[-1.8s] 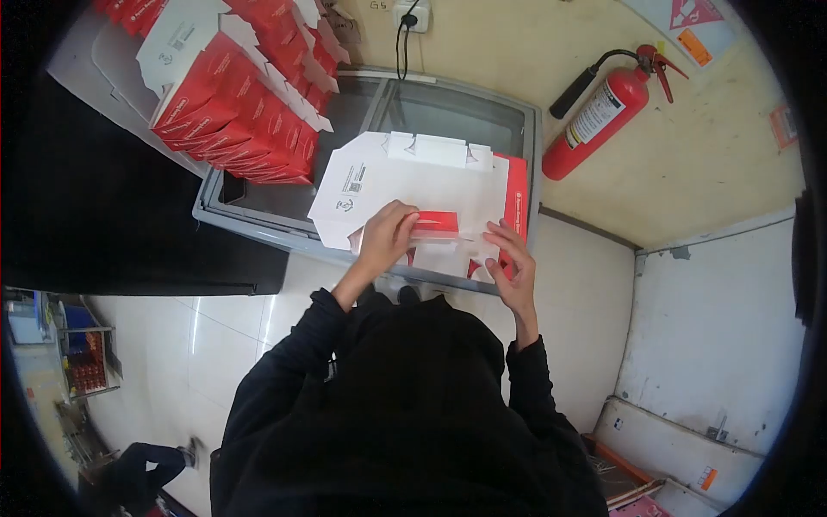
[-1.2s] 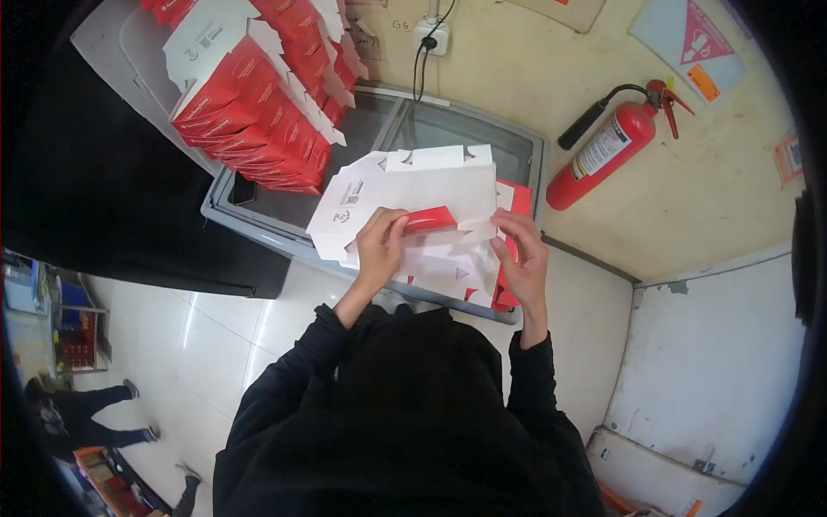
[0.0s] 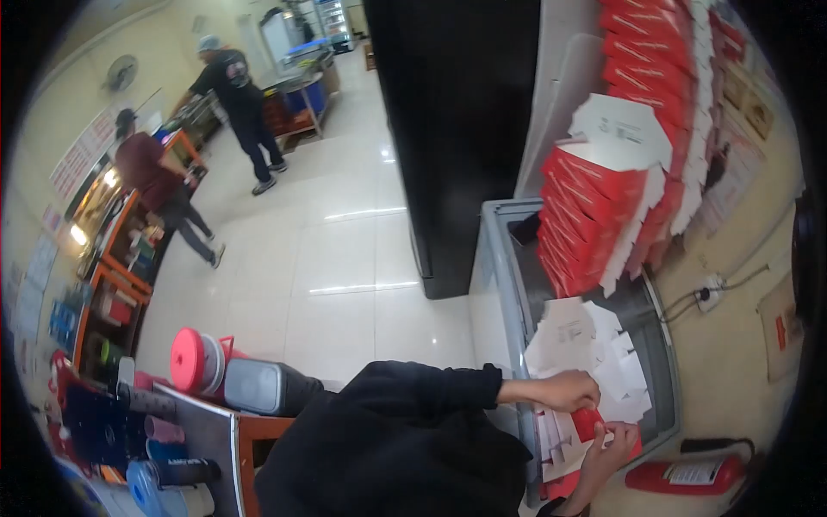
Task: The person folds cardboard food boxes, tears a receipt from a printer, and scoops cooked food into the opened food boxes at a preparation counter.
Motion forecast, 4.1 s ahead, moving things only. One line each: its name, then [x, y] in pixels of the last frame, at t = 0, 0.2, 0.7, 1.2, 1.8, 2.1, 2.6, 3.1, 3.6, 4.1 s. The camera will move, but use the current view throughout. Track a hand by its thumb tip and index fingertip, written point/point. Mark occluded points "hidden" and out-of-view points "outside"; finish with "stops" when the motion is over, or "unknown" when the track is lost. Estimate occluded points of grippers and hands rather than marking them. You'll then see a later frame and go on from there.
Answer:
red and white cardboard food box: [588, 375] [586, 368] [586, 379] [583, 379] [563, 340] [555, 329] [578, 341] [589, 397] [591, 381] [582, 378]
left hand: [588, 407]/[590, 405] [583, 414]/[585, 409] [549, 375]/[552, 365] [573, 380]/[567, 380] [553, 365]/[566, 346] [514, 373]/[529, 355] [564, 386]/[595, 359] [549, 410]/[565, 410] [535, 386]/[526, 385] [549, 395]/[541, 390]
right hand: [601, 424]/[609, 430] [590, 425]/[599, 424] [600, 421]/[605, 411] [572, 404]/[577, 398] [590, 370]/[607, 359] [586, 369]/[567, 354] [550, 369]/[584, 355] [608, 411]/[622, 393] [595, 420]/[598, 412] [578, 402]/[591, 398]

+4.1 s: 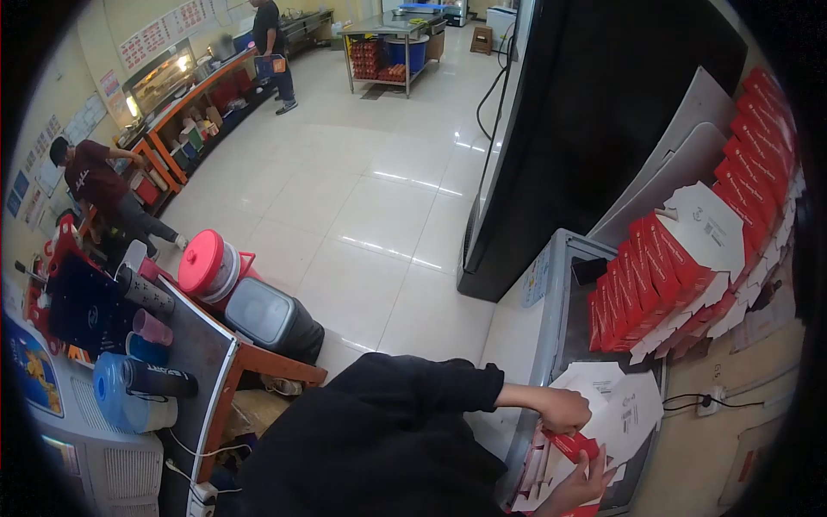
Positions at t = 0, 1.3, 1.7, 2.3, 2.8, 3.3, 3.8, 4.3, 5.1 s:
red and white cardboard food box: [601, 429] [640, 334] [722, 191] [721, 263] [697, 237] [690, 233] stops
red and white cardboard food box: hidden [584, 427] [584, 427] [584, 427] [584, 427] [581, 433] [586, 439] [591, 437] [615, 439]
left hand: [567, 434]/[560, 427] [613, 341]/[628, 335] [704, 254]/[726, 241] [694, 328]/[704, 323] [686, 188]/[684, 182] [546, 460]/[559, 456] [577, 454]/[574, 451] [582, 455]/[590, 454] [611, 438]/[616, 431]
right hand: [591, 449]/[602, 450] [634, 363]/[630, 369] [709, 283]/[733, 261] [635, 473]/[646, 477] [607, 503]/[615, 505] [583, 510]/[591, 509] [561, 503]/[576, 502] [586, 478]/[585, 481] [609, 457]/[614, 454]

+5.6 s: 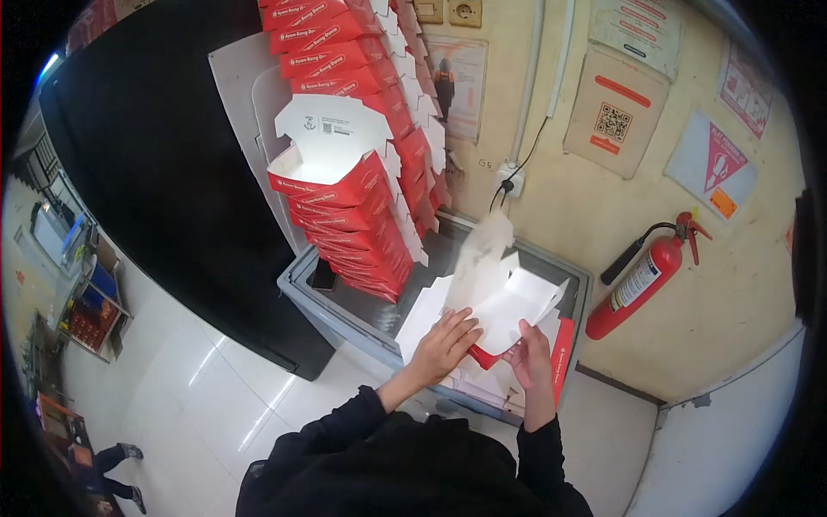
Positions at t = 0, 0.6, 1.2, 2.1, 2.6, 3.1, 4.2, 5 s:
red and white cardboard food box: [504, 297] [472, 325] [479, 346] [480, 306] [423, 192] [328, 129] [327, 143] [327, 143]
red and white cardboard food box: [472, 375] [472, 375] [472, 375] [472, 375] [472, 375] [472, 375] [490, 321] [448, 294]
left hand: [471, 351]/[480, 322] [469, 361]/[464, 351] [476, 361]/[472, 360] [445, 324]/[446, 307] [401, 278]/[406, 244] [351, 161]/[340, 132] [489, 348]/[489, 350] [479, 330]/[480, 328]
right hand: [523, 323]/[518, 312] [516, 341]/[517, 317] [502, 355]/[510, 336] [487, 326]/[492, 328] [438, 254]/[446, 233] [463, 287]/[487, 251] [529, 365]/[532, 358] [497, 341]/[499, 340]

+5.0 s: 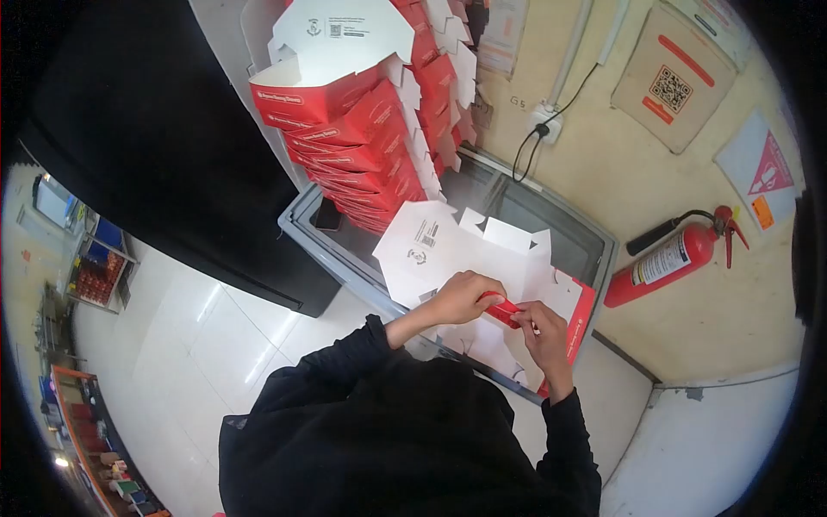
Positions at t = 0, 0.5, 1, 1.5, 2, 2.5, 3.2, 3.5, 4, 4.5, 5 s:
red and white cardboard food box: [472, 265] [478, 273] [475, 276] [484, 282] [500, 299] [522, 286] [514, 316] [510, 324] [514, 335] [517, 324] [457, 240]
left hand: [501, 301]/[502, 298] [338, 89]/[323, 77] [463, 301]/[480, 260] [463, 305]/[463, 292] [488, 330]/[503, 304] [492, 337]/[496, 301] [478, 330]/[481, 329] [486, 335]/[485, 340] [496, 328]/[498, 328] [475, 323]/[478, 304] [467, 325]/[484, 286]
right hand: [518, 316]/[521, 315] [510, 317]/[515, 313] [513, 320]/[518, 314] [504, 325]/[504, 320] [501, 322]/[506, 311] [500, 327]/[544, 304] [541, 311]/[545, 292] [525, 328]/[535, 308] [525, 333]/[533, 322] [530, 330]/[535, 333] [507, 289]/[508, 283]

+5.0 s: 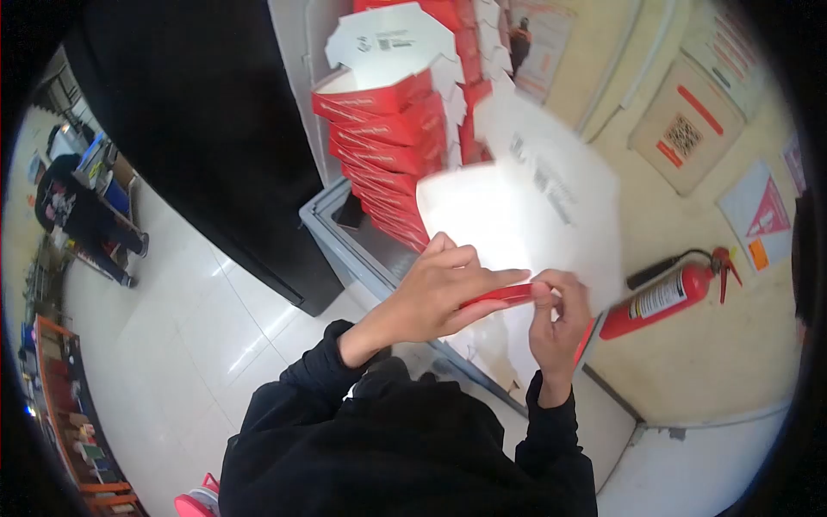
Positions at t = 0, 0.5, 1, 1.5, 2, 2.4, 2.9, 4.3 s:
red and white cardboard food box: [517, 220] [369, 37] [286, 61] hidden hidden hidden hidden hidden
left hand: [500, 308]/[520, 274] [396, 64]/[397, 56] [221, 271]/[218, 263] [159, 446]/[157, 446] [81, 425]/[79, 426] unknown
right hand: [535, 282]/[535, 277] [465, 190]/[493, 142] [244, 329]/[241, 322] [122, 407]/[123, 411] [100, 386]/[102, 387] [92, 448]/[91, 448] [123, 468]/[124, 467] unknown

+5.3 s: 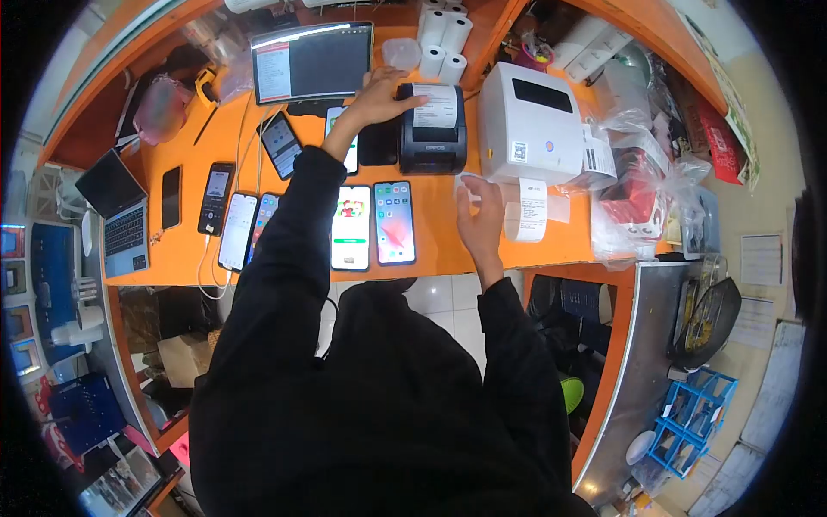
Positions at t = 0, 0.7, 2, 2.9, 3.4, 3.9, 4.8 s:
printed paper receipt: [434, 106] [435, 102] [439, 78] [443, 108] [430, 219] [656, 344] [643, 461]
left hand: [423, 103]/[405, 73] [428, 105]/[423, 82] [443, 62]/[448, 43] [431, 116]/[432, 107] [391, 255]/[397, 248] [653, 272]/[644, 263] [653, 429]/[654, 422]
right hand: [462, 190]/[466, 181] [458, 175]/[462, 167] [443, 145]/[466, 119] [449, 150]/[463, 113] [451, 144]/[463, 116] [558, 363]/[559, 348] [605, 456]/[605, 453]

